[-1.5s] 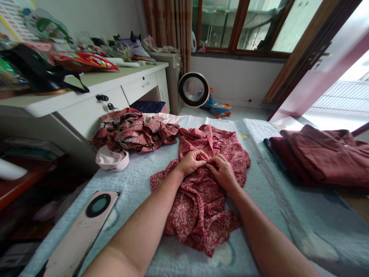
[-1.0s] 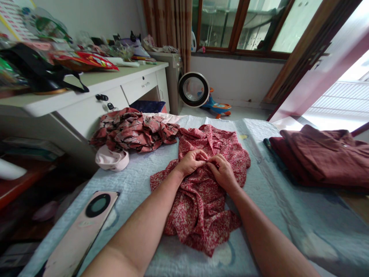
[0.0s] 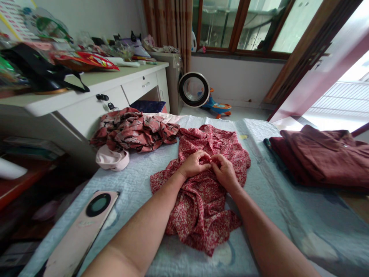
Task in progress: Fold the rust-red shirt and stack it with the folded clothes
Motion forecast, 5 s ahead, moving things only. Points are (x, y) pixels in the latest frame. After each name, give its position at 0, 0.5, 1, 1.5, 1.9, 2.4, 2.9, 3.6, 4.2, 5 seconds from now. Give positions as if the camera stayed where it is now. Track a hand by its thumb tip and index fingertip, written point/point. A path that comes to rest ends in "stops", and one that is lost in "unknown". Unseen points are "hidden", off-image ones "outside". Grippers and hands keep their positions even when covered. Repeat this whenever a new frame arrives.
left hand: (212, 166)/(211, 161) (206, 165)/(211, 164) (206, 166)/(210, 164) (204, 175)/(208, 175) (203, 160)/(204, 161) (203, 161)/(202, 158) (209, 167)/(210, 167) (207, 164)/(211, 165) (209, 160)/(211, 159) (208, 155)/(209, 154)
right hand: (211, 162)/(210, 162) (216, 166)/(210, 163) (222, 164)/(219, 164) (224, 159)/(222, 159) (222, 161)/(218, 161) (220, 161)/(216, 162) (220, 161)/(215, 161) (216, 163)/(212, 164) (217, 161)/(215, 162) (217, 164)/(212, 163)

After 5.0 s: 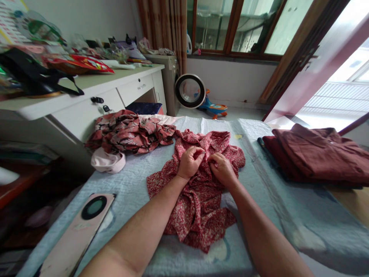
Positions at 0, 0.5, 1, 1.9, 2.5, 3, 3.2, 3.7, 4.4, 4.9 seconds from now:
left hand: (204, 154)/(204, 153) (207, 160)/(209, 160) (206, 161)/(211, 161) (204, 163)/(210, 161) (203, 162)/(206, 159) (204, 162)/(207, 160) (204, 162)/(208, 161) (204, 160)/(206, 159) stops

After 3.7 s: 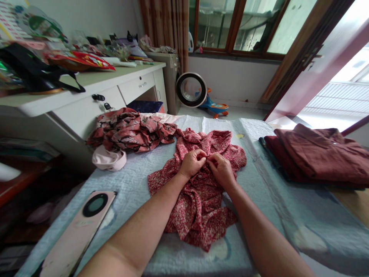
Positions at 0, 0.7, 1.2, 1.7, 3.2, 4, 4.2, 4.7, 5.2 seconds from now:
left hand: (205, 159)/(207, 158) (205, 159)/(207, 156) (207, 160)/(209, 157) (207, 161)/(210, 159) (209, 168)/(210, 169) (207, 165)/(208, 160) (207, 164)/(208, 160) (203, 155)/(205, 156) (209, 157)/(212, 154)
right hand: (209, 161)/(208, 163) (209, 160)/(210, 161) (210, 159)/(211, 162) (209, 160)/(211, 165) (222, 158)/(222, 159) unknown

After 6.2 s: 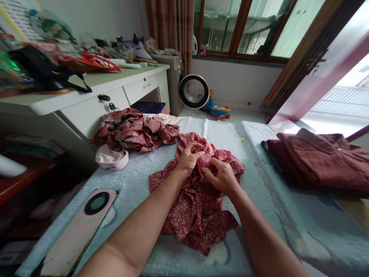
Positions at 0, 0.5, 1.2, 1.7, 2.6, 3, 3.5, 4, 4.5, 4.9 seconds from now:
left hand: (204, 153)/(201, 148) (199, 150)/(202, 146) (202, 154)/(205, 143) (203, 163)/(208, 158) (202, 159)/(201, 155) (200, 150)/(200, 148) (200, 154)/(201, 148) (203, 153)/(204, 149) (198, 159)/(207, 151) (202, 154)/(207, 153)
right hand: (205, 169)/(209, 172) (206, 172)/(206, 172) (214, 163)/(214, 164) (230, 160)/(227, 157) (231, 157)/(229, 158) (231, 154)/(231, 157) (231, 156)/(233, 160) (229, 157)/(227, 156) (230, 159)/(230, 150) (226, 160)/(223, 150)

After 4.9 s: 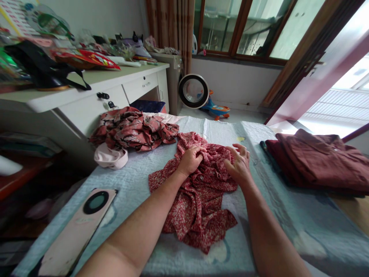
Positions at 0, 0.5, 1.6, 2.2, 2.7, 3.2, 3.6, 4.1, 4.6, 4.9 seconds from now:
left hand: (202, 154)/(208, 152) (201, 158)/(210, 154) (209, 159)/(213, 161) (212, 158)/(211, 160) (210, 160)/(210, 164) (210, 161)/(210, 165) (210, 162)/(211, 164) (212, 162)/(210, 166) (213, 167)/(213, 165) (211, 166)/(213, 166)
right hand: (226, 159)/(223, 150) (220, 160)/(216, 160) (214, 164)/(211, 165) (213, 162)/(211, 164) (212, 162)/(208, 161) stops

